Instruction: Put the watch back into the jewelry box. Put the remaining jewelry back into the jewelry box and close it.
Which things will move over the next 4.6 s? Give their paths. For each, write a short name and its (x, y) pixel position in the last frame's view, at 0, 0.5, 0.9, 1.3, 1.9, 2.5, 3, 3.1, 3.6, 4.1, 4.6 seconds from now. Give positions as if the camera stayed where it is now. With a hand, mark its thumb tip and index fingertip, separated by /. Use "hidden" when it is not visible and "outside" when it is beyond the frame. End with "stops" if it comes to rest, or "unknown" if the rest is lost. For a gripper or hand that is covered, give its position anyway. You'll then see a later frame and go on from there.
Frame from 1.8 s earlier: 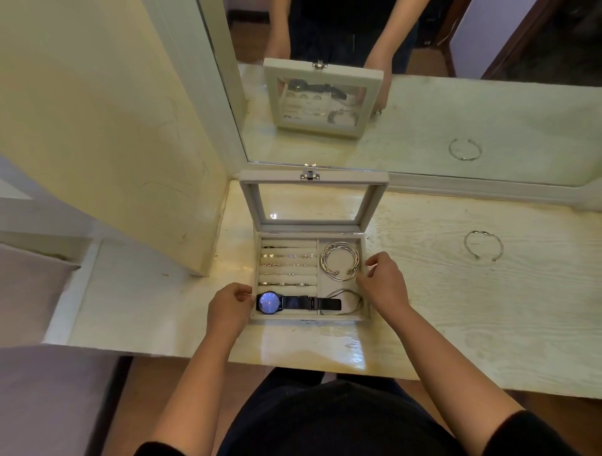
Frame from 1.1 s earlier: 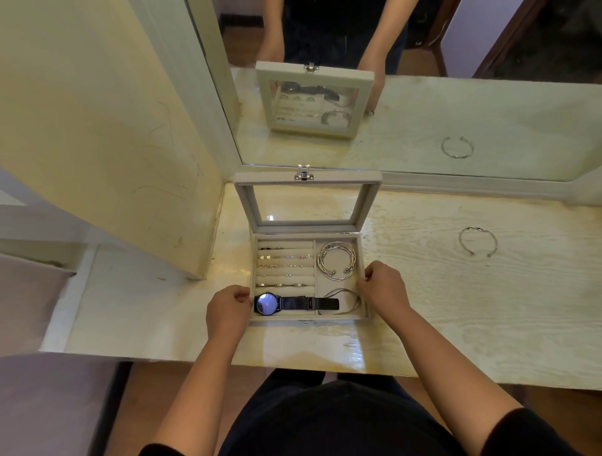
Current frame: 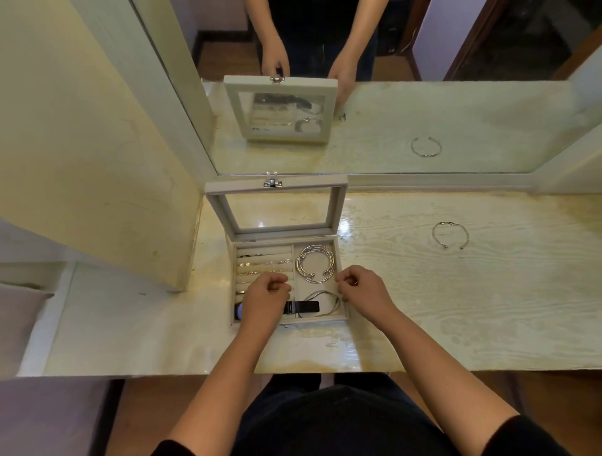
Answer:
silver open bangle: (451, 235) (451, 235) (451, 235) (451, 235) (451, 235) (451, 235) (445, 236) (444, 237) (498, 235) (545, 245) (544, 246)
small silver ring with charm: hidden (360, 284) (360, 284) (359, 281) (367, 279) (434, 259) (453, 260) (455, 261) (508, 260) (546, 265) (555, 274)
left hand: (285, 286)/(289, 279) (332, 285)/(338, 280) (352, 284)/(358, 280) (354, 283)/(357, 278) (365, 276)/(372, 277) (428, 259)/(433, 255) (447, 258)/(456, 256) (450, 260)/(459, 258) (503, 258)/(516, 258) (544, 267)/(552, 265) (552, 272)/(563, 274)
right hand: (341, 283)/(334, 279) (382, 284)/(375, 280) (363, 286)/(366, 276) (365, 281)/(366, 281) (367, 281)/(368, 285) (445, 257)/(450, 260) (468, 234)/(467, 241) (470, 236)/(468, 242) (527, 238)/(523, 247) (567, 245)/(570, 255) (565, 265)/(568, 271)

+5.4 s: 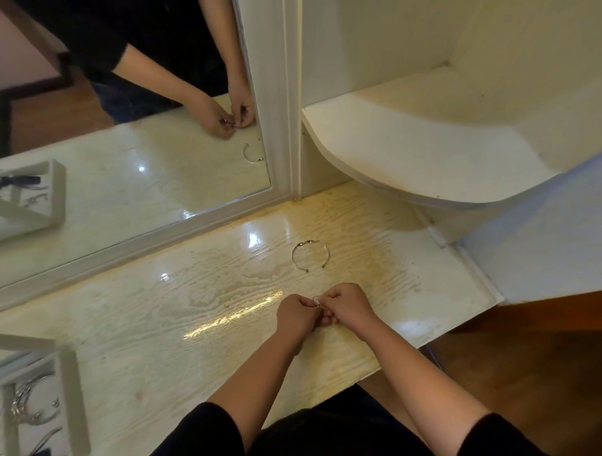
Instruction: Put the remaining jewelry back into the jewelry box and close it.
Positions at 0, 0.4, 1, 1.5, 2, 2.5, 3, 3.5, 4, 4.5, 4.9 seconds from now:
beige jewelry box with glass lid: (33, 400) (33, 400) (33, 400) (33, 400) (33, 400) (33, 400) (33, 400) (33, 400) (15, 401) (23, 421) (31, 418)
left hand: (320, 312)/(323, 313) (319, 305)/(319, 314) (316, 305)/(319, 317) (280, 311)/(284, 312) (197, 347)/(204, 349) (48, 423)/(57, 425) outside outside outside outside outside
right hand: (317, 297)/(322, 310) (319, 293)/(324, 310) (320, 293)/(324, 298) (325, 286)/(322, 294) (217, 326)/(214, 336) (69, 399)/(64, 409) (18, 395)/(2, 410) (18, 333)/(37, 339) outside (11, 353)/(26, 351) (9, 387)/outside

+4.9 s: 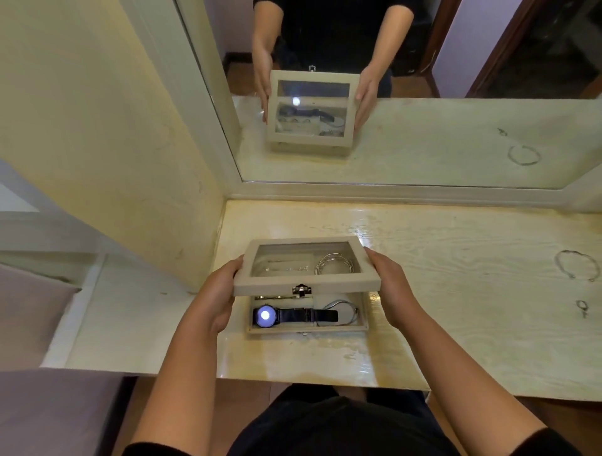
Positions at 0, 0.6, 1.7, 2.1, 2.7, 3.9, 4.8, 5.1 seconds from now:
beige jewelry box with glass lid: (308, 285) (307, 285) (305, 286) (307, 286) (307, 286) (306, 286) (298, 263) (285, 245)
left hand: (243, 261)/(256, 256) (249, 275)/(266, 262) (277, 294)/(246, 271) (277, 294)/(247, 273) (276, 294)/(246, 273) (289, 324)/(253, 280) (255, 303)/(253, 281) (236, 284)/(235, 276)
right hand: (365, 251)/(346, 257) (363, 272)/(350, 253) (315, 302)/(351, 252) (296, 329)/(321, 263) (295, 336)/(321, 264) (313, 330)/(347, 259) (321, 302)/(342, 263) (313, 283)/(327, 255)

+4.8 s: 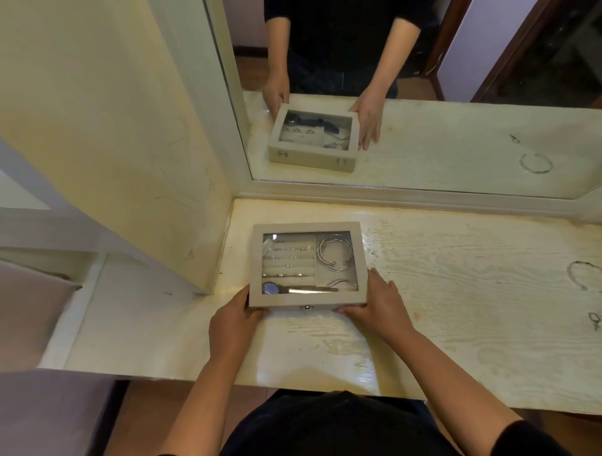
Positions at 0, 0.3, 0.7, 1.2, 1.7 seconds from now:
beige jewelry box with glass lid: (308, 266) (294, 247) (280, 233) (269, 224) (269, 224)
left hand: (264, 306)/(262, 284) (244, 286)/(243, 278) (228, 270)/(223, 273) (225, 259)/(223, 263) (236, 270)/(238, 266)
right hand: (331, 308)/(353, 268) (324, 287)/(338, 259) (313, 273)/(327, 257) (302, 260)/(326, 259) (301, 259)/(325, 259)

